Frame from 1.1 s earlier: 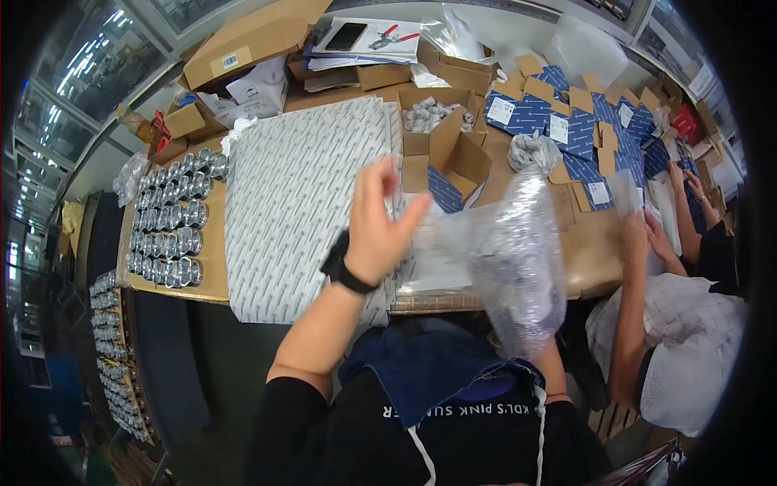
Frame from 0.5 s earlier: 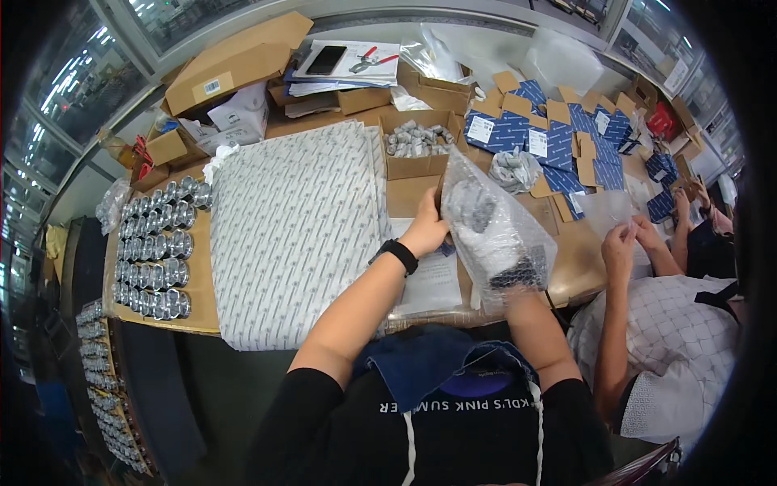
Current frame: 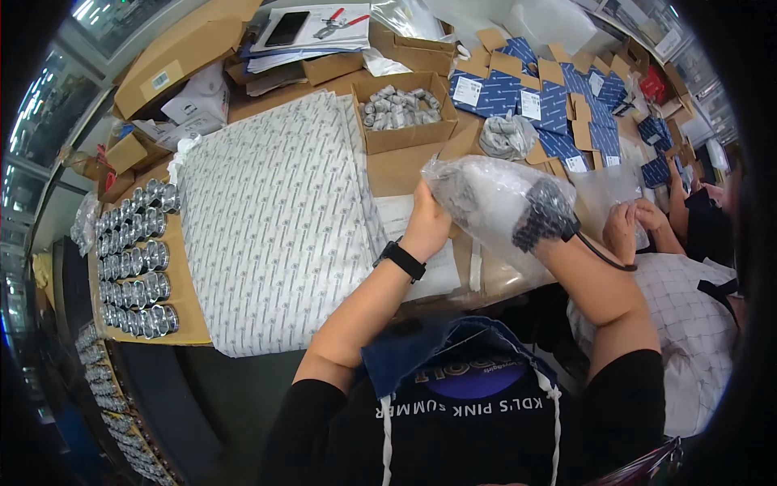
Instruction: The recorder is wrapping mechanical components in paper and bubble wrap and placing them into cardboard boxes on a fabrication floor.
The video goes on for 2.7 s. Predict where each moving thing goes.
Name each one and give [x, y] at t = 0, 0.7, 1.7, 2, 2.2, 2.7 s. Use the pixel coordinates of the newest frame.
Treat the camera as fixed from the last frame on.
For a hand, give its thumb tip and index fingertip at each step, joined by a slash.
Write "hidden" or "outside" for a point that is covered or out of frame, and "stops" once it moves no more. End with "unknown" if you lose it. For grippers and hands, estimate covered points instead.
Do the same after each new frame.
bubble wrap bag with metal component: [486, 204] [484, 199] [483, 197] [468, 176] [498, 170] [642, 146]
small open blue cardboard box: [455, 221] [464, 235] [461, 206] [453, 174] [492, 184] [627, 154]
left hand: [444, 209]/[439, 172] [445, 213]/[421, 170] [446, 211]/[424, 160] [453, 217]/[423, 170] [411, 223]/[383, 184] [321, 261]/[298, 233]
right hand: [465, 205]/[459, 177] [462, 196]/[452, 176] [539, 221]/[555, 180] [486, 183]/[493, 176] [520, 180]/[525, 173] [625, 170]/[627, 172]

